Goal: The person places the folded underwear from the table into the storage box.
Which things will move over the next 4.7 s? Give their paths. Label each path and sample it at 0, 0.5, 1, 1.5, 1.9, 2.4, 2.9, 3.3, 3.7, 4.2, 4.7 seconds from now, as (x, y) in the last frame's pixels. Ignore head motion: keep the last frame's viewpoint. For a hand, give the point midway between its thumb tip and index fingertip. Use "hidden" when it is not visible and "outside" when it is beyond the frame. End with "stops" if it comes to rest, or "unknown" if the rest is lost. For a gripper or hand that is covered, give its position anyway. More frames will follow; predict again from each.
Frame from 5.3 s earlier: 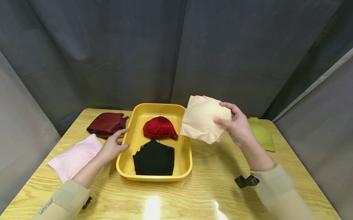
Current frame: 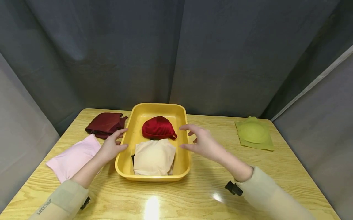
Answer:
right hand: (185, 137) (198, 128) (213, 123) (231, 119) (244, 116) (256, 114) (266, 112) (270, 115) (271, 118) (270, 124) (267, 126)

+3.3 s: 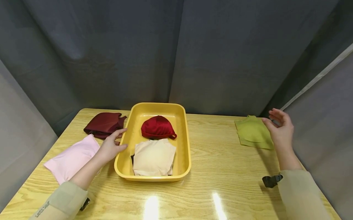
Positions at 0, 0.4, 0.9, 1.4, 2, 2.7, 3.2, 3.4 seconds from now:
right hand: (270, 114) (271, 117) (270, 123) (267, 126) stops

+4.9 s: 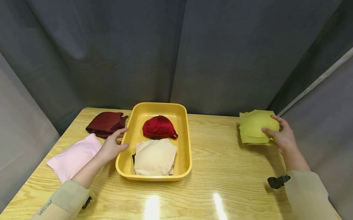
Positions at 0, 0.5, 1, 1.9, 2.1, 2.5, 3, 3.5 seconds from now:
folded yellow-green bra: (258, 127) (256, 124) (253, 122) (238, 117) (231, 117) (219, 118) (203, 120) (192, 118)
right hand: (269, 121) (267, 118) (265, 117) (252, 113) (246, 113) (234, 114) (219, 116) (207, 114)

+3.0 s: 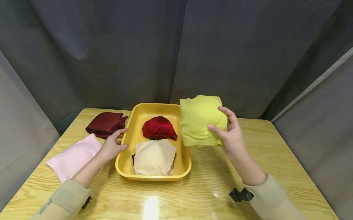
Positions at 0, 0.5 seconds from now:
folded yellow-green bra: (202, 120) (192, 119)
right hand: (218, 117) (207, 115)

